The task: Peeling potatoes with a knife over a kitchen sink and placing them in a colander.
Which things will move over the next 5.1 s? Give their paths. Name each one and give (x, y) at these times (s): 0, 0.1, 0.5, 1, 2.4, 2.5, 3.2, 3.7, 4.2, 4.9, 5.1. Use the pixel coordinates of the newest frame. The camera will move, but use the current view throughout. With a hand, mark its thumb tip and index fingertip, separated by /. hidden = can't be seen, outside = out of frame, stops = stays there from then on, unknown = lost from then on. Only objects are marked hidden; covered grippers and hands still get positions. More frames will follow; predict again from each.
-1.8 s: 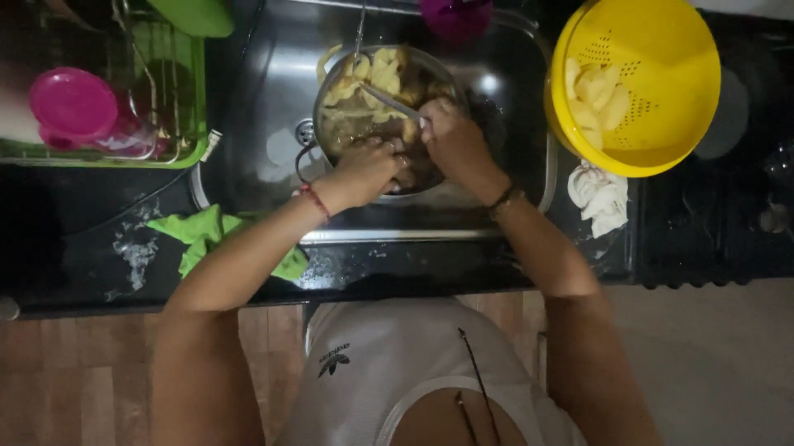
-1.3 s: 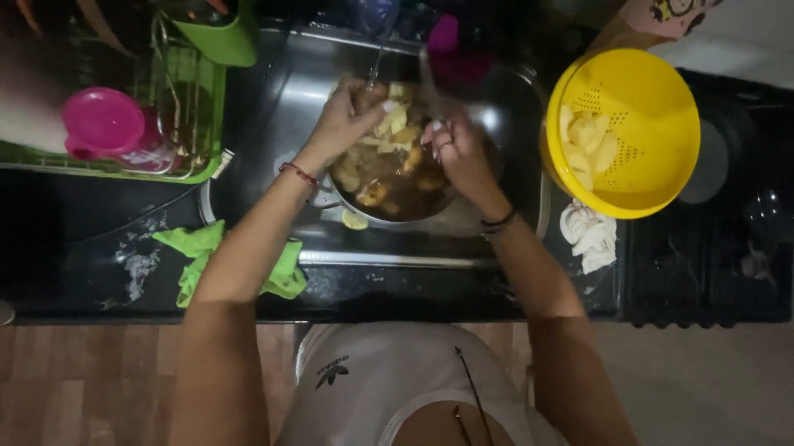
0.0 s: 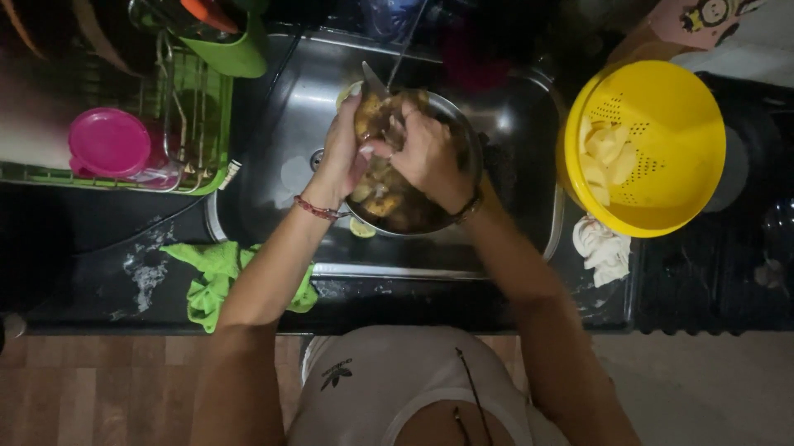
small kitchen knife: (378, 87) (378, 86) (359, 120) (382, 100) (389, 100) (388, 99) (382, 100) (367, 114) (403, 92) (363, 132) (384, 110)
potato: (370, 116) (370, 118) (370, 114) (380, 120) (389, 125) (389, 124) (381, 120) (377, 110) (390, 123) (380, 110) (373, 117)
left hand: (359, 89)/(367, 97) (356, 86)/(366, 96) (355, 88)/(369, 95) (365, 93)/(373, 93) (384, 102)/(389, 113) (382, 103)/(389, 114) (369, 103)/(380, 105) (368, 103)/(385, 106) (384, 109)/(400, 99) (363, 103)/(376, 82) (363, 100)/(380, 92)
right hand: (366, 143)/(397, 127) (361, 149)/(395, 128) (368, 147)/(388, 147) (372, 141)/(408, 137) (387, 142)/(415, 149) (380, 147)/(413, 150) (374, 145)/(399, 150) (379, 134)/(392, 158) (377, 153)/(414, 131) (384, 144)/(395, 167) (388, 140)/(396, 151)

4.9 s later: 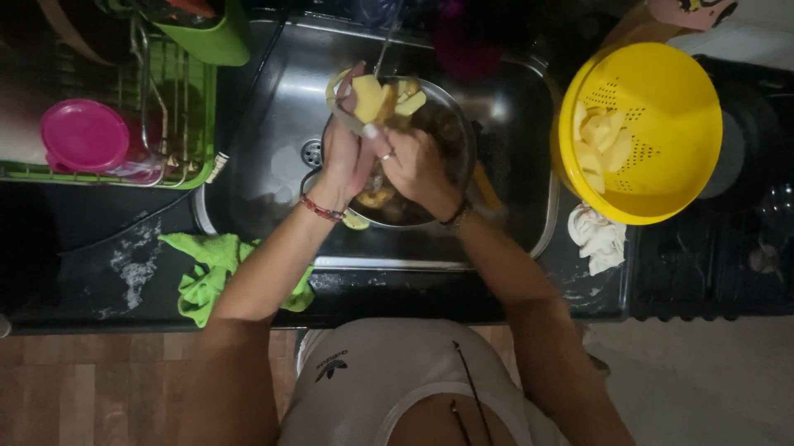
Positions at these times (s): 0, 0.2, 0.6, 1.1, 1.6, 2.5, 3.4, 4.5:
small kitchen knife: (351, 121) (373, 98) (388, 90) (387, 90) (370, 92) (362, 99) (368, 102) (369, 94)
left hand: (350, 90)/(364, 69) (350, 88)/(369, 79) (356, 88)/(381, 88) (371, 90)/(387, 97) (370, 94)/(368, 103) (359, 99)/(369, 91) (354, 89)/(375, 90) (363, 89)/(387, 91)
right hand: (373, 133)/(386, 157) (378, 129)/(386, 140) (371, 136)/(401, 125) (375, 131)/(407, 126) (384, 114)/(407, 127) (374, 127)/(401, 137) (377, 131)/(387, 146) (371, 134)/(396, 120)

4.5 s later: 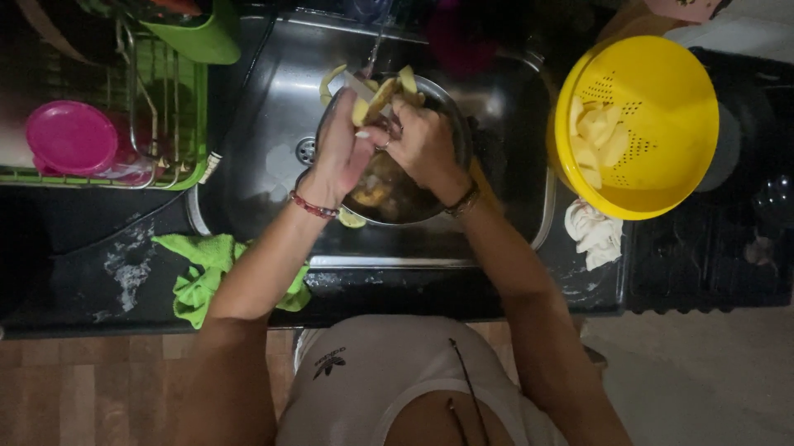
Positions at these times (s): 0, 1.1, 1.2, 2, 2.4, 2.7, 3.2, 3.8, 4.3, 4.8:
small kitchen knife: (361, 89) (376, 89) (372, 91) (356, 98) (371, 91) (370, 92) (359, 93) (355, 105) (349, 119) (370, 109)
potato: (366, 107) (367, 113) (367, 115) (366, 106) (357, 103) (360, 110) (361, 111) (363, 108) (362, 105) (370, 84)
left hand: (355, 85)/(379, 86) (368, 90)/(383, 88) (368, 91)/(384, 87) (359, 91)/(374, 85) (348, 85)/(368, 84) (350, 82)/(380, 88) (355, 91)/(369, 96) (351, 89)/(371, 92) (353, 86)/(372, 86) (352, 57)/(379, 65)
right hand: (364, 130)/(389, 115) (370, 133)/(397, 134) (370, 133)/(392, 131) (360, 137)/(393, 129) (381, 115)/(381, 136) (357, 140)/(386, 116) (361, 139)/(388, 131) (359, 136)/(384, 123) (364, 134)/(381, 120) (444, 151)/(447, 145)

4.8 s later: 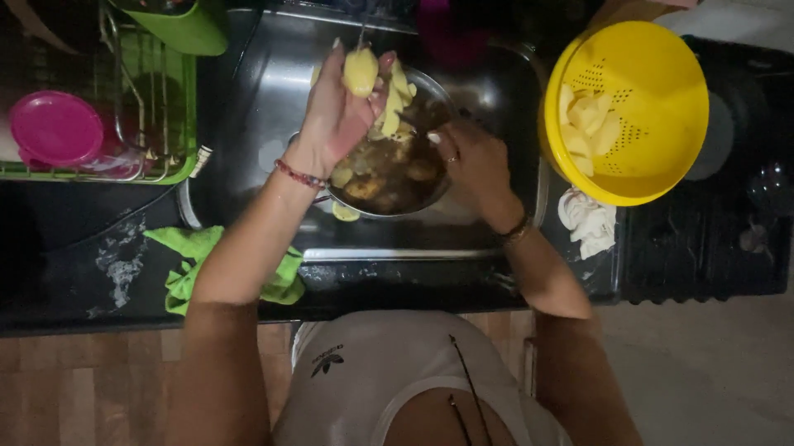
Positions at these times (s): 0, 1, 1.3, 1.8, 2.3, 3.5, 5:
small kitchen knife: (360, 97) (409, 69) (626, 69) (468, 77) (358, 52) (356, 52) (374, 52)
potato: (360, 72) (426, 55) (609, 88) (588, 108) stops
potato: hidden hidden hidden (394, 125) (341, 83) (358, 82) (370, 81)
left hand: (341, 44)/(368, 52) (379, 137)/(383, 132) (391, 167)/(405, 161) (399, 140)/(406, 129) (333, 73)/(336, 64) (330, 73)/(362, 95) (350, 83)/(358, 82)
right hand: (436, 139)/(439, 133) (412, 71)/(442, 59) (589, 88)/(623, 75) (482, 124)/(488, 117) (358, 78)/(364, 106) (351, 99)/(373, 86) (377, 95)/(390, 95)

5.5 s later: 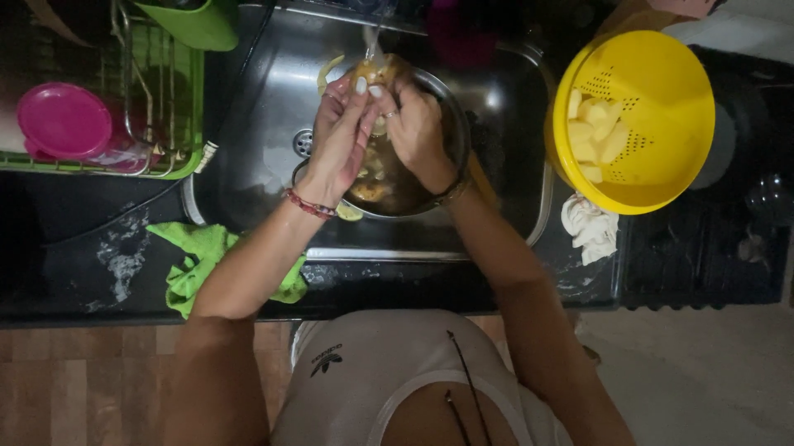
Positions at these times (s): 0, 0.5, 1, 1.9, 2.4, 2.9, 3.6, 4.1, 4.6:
small kitchen knife: (373, 52) (358, 70) (349, 98) hidden hidden (401, 53) (382, 56) (346, 79) (354, 77)
potato: (373, 77) (359, 101) (368, 83) (364, 78) (365, 77) (369, 79) (367, 80) (366, 78) (356, 100)
left hand: (364, 91)/(359, 74) (346, 74)/(380, 84) (347, 90)/(369, 81) (365, 85)/(353, 60) (362, 85)/(352, 56) (360, 82)/(365, 57) (350, 72)/(374, 54) (352, 77)/(361, 54) (352, 78)/(371, 83)
right hand: (378, 88)/(387, 95) (354, 133)/(385, 115) (363, 113)/(384, 101) (442, 66)/(476, 43) (479, 16)/(491, 4) (428, 89)/(419, 86) (357, 98)/(385, 91) (360, 96)/(388, 112) (350, 131)/(389, 123)

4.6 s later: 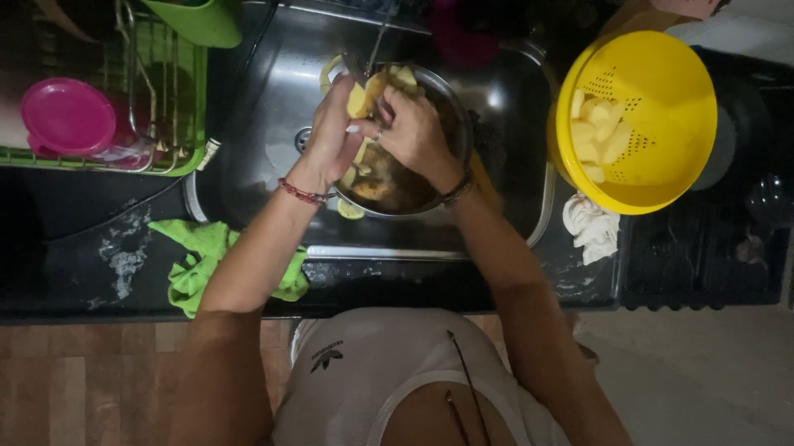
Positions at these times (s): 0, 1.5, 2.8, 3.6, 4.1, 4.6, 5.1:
small kitchen knife: (357, 74) (373, 67) (374, 55) (380, 72) (361, 73) (358, 77) (341, 105)
left hand: (355, 75)/(374, 81) (327, 65)/(364, 56) (352, 75)/(370, 77) (343, 72)/(367, 69) (358, 74)/(373, 80) stops
right hand: (353, 128)/(392, 121) (376, 104)/(384, 112) (350, 126)/(382, 95) (375, 105)/(385, 110) (349, 134)/(385, 81) (345, 137)/(387, 91) (354, 126)/(378, 112)

